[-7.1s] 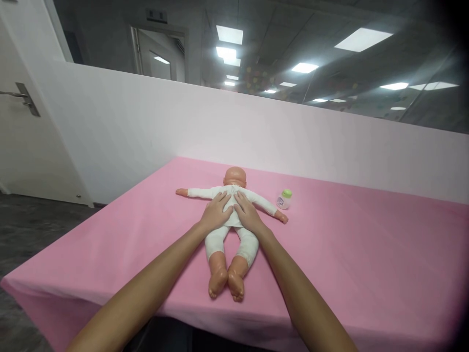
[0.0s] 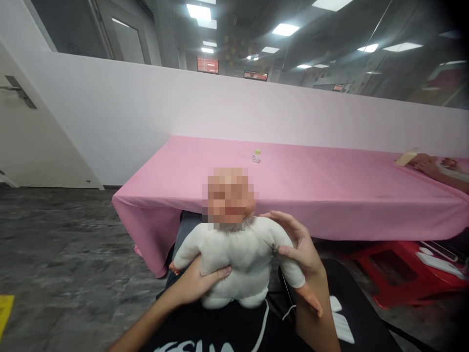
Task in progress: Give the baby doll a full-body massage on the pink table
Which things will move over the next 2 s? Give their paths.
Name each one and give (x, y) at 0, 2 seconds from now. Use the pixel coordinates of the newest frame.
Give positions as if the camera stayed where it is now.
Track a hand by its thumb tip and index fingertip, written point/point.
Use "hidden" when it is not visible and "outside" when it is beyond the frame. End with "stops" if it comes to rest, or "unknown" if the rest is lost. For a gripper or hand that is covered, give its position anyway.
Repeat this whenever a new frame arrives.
baby doll with white cloth body: (234, 256) (241, 281)
left hand: (229, 272)/(229, 246) (210, 272)/(210, 248)
right hand: (277, 249)/(272, 215) (270, 267)/(266, 243)

